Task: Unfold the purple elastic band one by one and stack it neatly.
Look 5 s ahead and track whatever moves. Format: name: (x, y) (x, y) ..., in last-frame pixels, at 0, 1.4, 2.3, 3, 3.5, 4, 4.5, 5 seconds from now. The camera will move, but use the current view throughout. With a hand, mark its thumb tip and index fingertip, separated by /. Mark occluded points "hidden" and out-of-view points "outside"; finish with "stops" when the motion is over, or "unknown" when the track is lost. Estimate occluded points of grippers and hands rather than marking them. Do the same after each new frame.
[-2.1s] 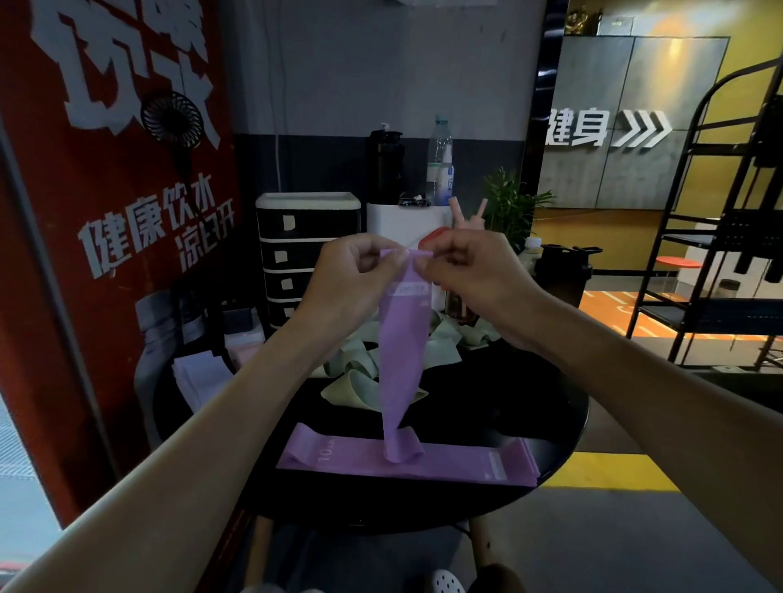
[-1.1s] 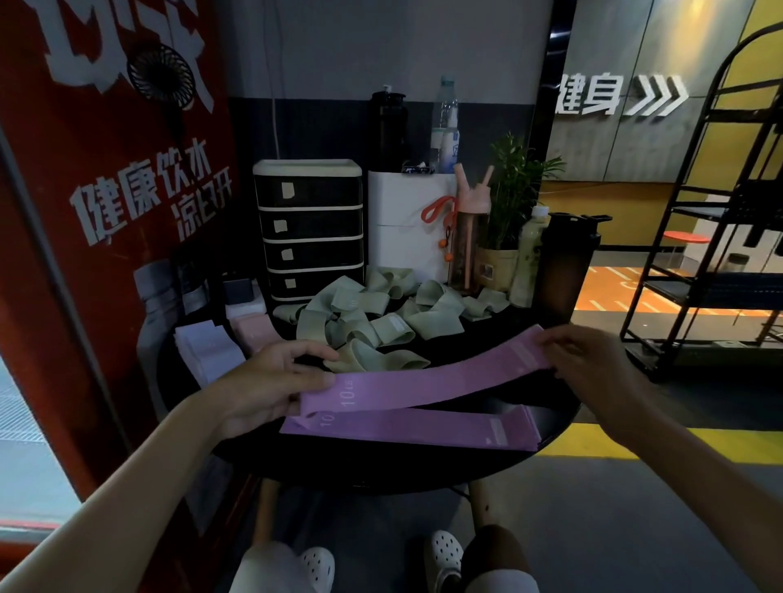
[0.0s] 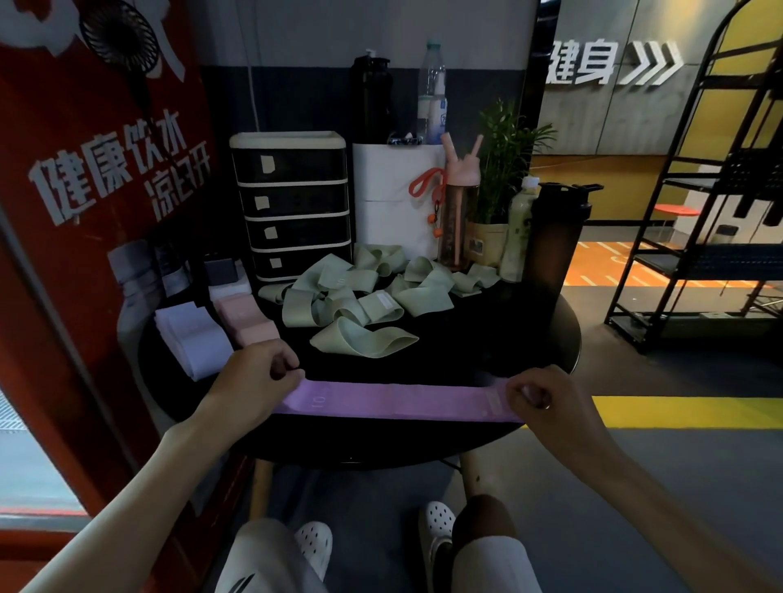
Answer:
stack of purple elastic bands: (401, 408) (415, 401) (395, 406) (347, 400) (311, 404) (309, 407) (238, 347) (243, 241)
left hand: (301, 371)/(297, 371) (355, 411)/(371, 384) (304, 377)/(310, 369) (290, 385)/(268, 391) (287, 381)/(268, 395) (283, 371)/(277, 386) (309, 291)/(305, 280) (272, 285)/(279, 283)
right hand: (511, 399)/(506, 400) (498, 419)/(494, 390) (506, 405)/(493, 392) (303, 373)/(292, 358) (288, 390)/(280, 386) (294, 363)/(289, 359) (297, 233)/(286, 234) (349, 164)/(333, 164)

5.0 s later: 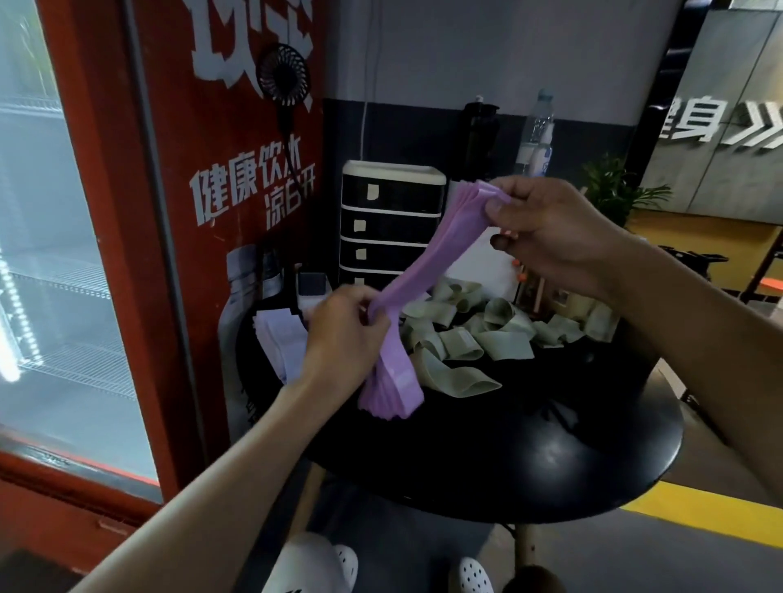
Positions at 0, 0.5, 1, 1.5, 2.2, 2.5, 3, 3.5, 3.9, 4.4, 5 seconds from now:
stack of purple elastic bands: (414, 281) (486, 438) (472, 469) (468, 467) (434, 441) (436, 445) (434, 442) (434, 444) (430, 437) (425, 434) (424, 431)
pile of green elastic bands: (480, 333) (480, 333) (480, 333) (480, 333) (480, 333) (480, 333) (480, 333) (457, 325) (462, 322) (460, 324) (475, 320)
left hand: (380, 311)/(387, 310) (449, 467)/(449, 463) (415, 429)/(404, 386) (380, 393)/(375, 373) (368, 385)/(384, 401) (380, 391)/(386, 396) (393, 400)/(379, 401) (398, 404)/(386, 393) (393, 399)/(398, 384) (390, 395)/(395, 377) (392, 393)/(400, 377)
right hand: (484, 211)/(467, 209) (562, 371)/(532, 355) (503, 376)/(487, 369) (472, 380)/(458, 376) (404, 389)/(393, 367) (392, 395)/(392, 368) (403, 406)/(402, 388) (420, 375)/(418, 351) (387, 361)/(381, 320) (397, 353)/(396, 349) (485, 314)/(485, 317)

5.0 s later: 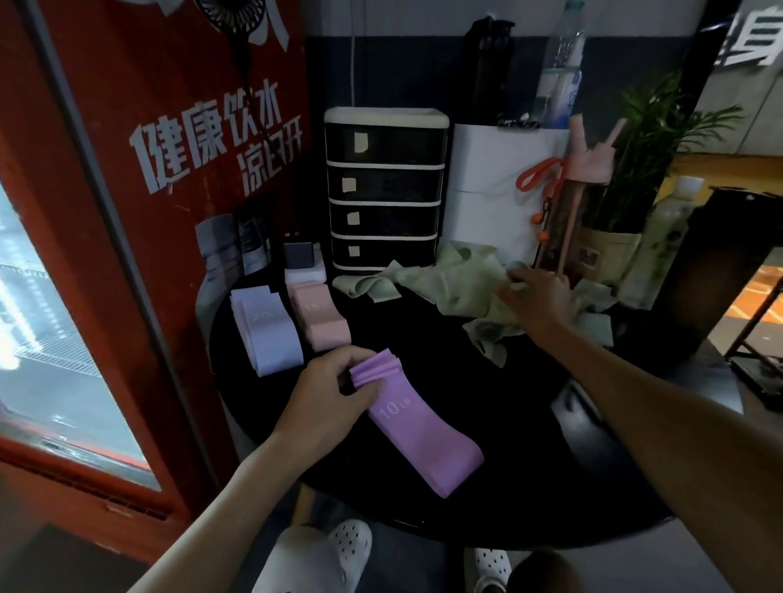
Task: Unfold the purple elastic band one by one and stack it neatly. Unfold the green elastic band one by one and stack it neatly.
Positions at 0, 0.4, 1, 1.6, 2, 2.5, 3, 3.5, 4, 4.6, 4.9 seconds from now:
stack of purple elastic bands: (418, 428) (423, 444) (441, 510) (474, 465) (471, 475) (444, 438) (378, 293) (370, 295) (370, 308) (393, 343) (393, 343)
pile of green elastic bands: (483, 291) (469, 301) (491, 298) stops
left hand: (381, 383)/(389, 364) (380, 381)/(390, 362) (400, 352)/(405, 327) (402, 400)/(409, 350) (401, 405)/(407, 370) (385, 355)/(385, 328) (370, 272)/(373, 262) (370, 293)/(374, 284) (377, 328)/(374, 329) (464, 321)/(442, 320) (459, 308)/(456, 317)
right hand: (495, 283)/(496, 286) (491, 288)/(489, 293) (446, 405)/(446, 394) (481, 423)/(486, 372) (494, 414)/(493, 390) (481, 402)/(489, 379) (398, 335)/(406, 326) (380, 352)/(379, 344) (381, 354)/(381, 341) (479, 379)/(475, 369) (482, 370)/(482, 364)

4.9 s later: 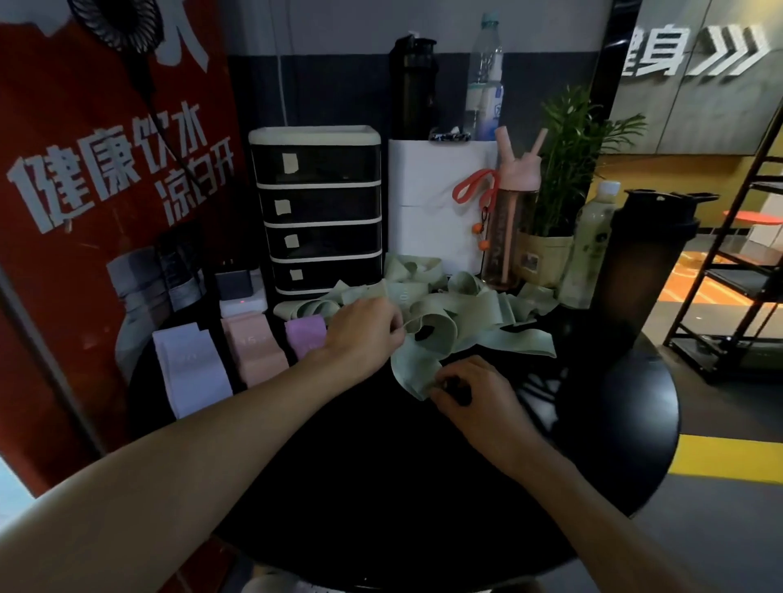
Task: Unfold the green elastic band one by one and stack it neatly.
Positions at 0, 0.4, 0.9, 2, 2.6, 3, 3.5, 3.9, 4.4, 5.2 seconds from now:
green elastic band: (421, 352) (418, 349) (395, 415) (396, 383) (371, 332) (405, 376) (486, 477) (469, 477) (478, 480) (478, 480)
left hand: (402, 328)/(400, 337) (429, 291)/(429, 296) (401, 387)/(399, 385) (363, 256)/(371, 247) (321, 129)/(320, 113) (257, 258)/(278, 250) (347, 426)/(361, 426) (397, 399)/(388, 394) (425, 339)/(421, 299) (451, 339)/(448, 329)
right hand: (428, 391)/(429, 385) (448, 331)/(456, 295) (461, 356)/(458, 365) (419, 350)/(425, 305) (405, 411)/(398, 390) (522, 420)/(514, 403) (608, 421)/(599, 430) (545, 427)/(546, 425) (532, 431)/(530, 428) (532, 430)/(530, 428)

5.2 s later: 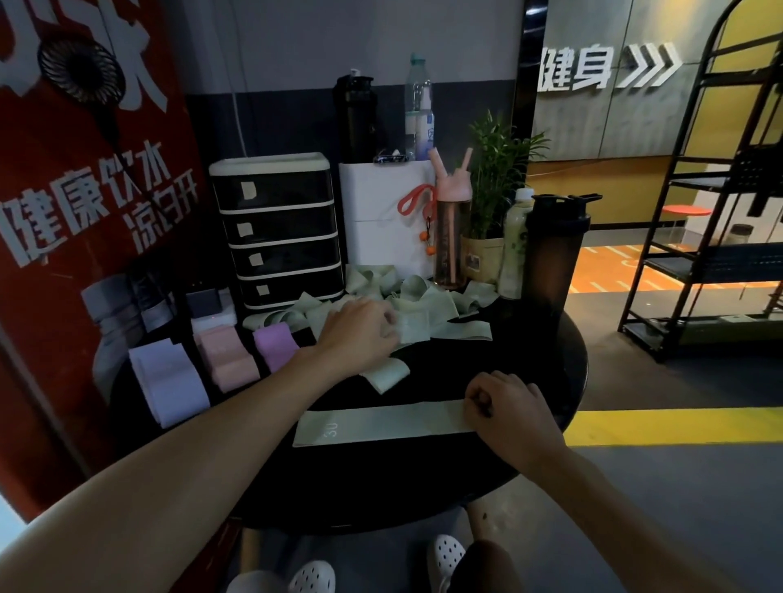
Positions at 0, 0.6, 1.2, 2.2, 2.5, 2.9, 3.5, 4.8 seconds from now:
green elastic band: (410, 324) (418, 318) (430, 250) (398, 303) (403, 341) (415, 413) (415, 422) (407, 420)
green elastic band: (379, 369) (379, 369) (379, 369) (379, 369) (379, 369) (379, 369) (379, 369) (361, 356)
left hand: (396, 330)/(394, 323) (419, 320)/(428, 312) (409, 180)/(409, 180) (310, 188)/(312, 189) (286, 275)/(299, 269) (298, 392)/(312, 386) (307, 414)/(319, 410) (346, 355)/(350, 350)
right hand: (466, 398)/(464, 397) (466, 396)/(464, 392) (458, 385)/(462, 381) (476, 387)/(473, 392) (519, 367)/(527, 356) (530, 387)/(528, 392) (528, 394)/(520, 404) (417, 393)/(414, 401)

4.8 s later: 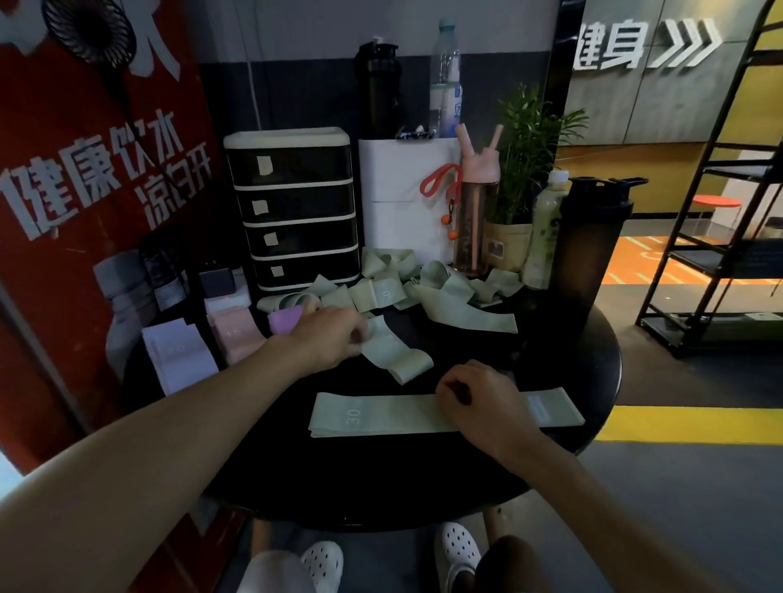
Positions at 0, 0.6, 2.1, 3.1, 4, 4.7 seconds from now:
green elastic band: (382, 345) (390, 346) (455, 299) (396, 259) (370, 282) (363, 275)
left hand: (364, 342)/(368, 337) (374, 346)/(375, 346) (412, 167)/(415, 217) (333, 122)/(346, 135) (278, 169)/(283, 176) (262, 175)/(271, 182)
right hand: (440, 385)/(436, 394) (439, 385)/(435, 391) (468, 193)/(479, 231) (434, 347)/(430, 349) (439, 343)/(418, 330) (443, 347)/(432, 325)

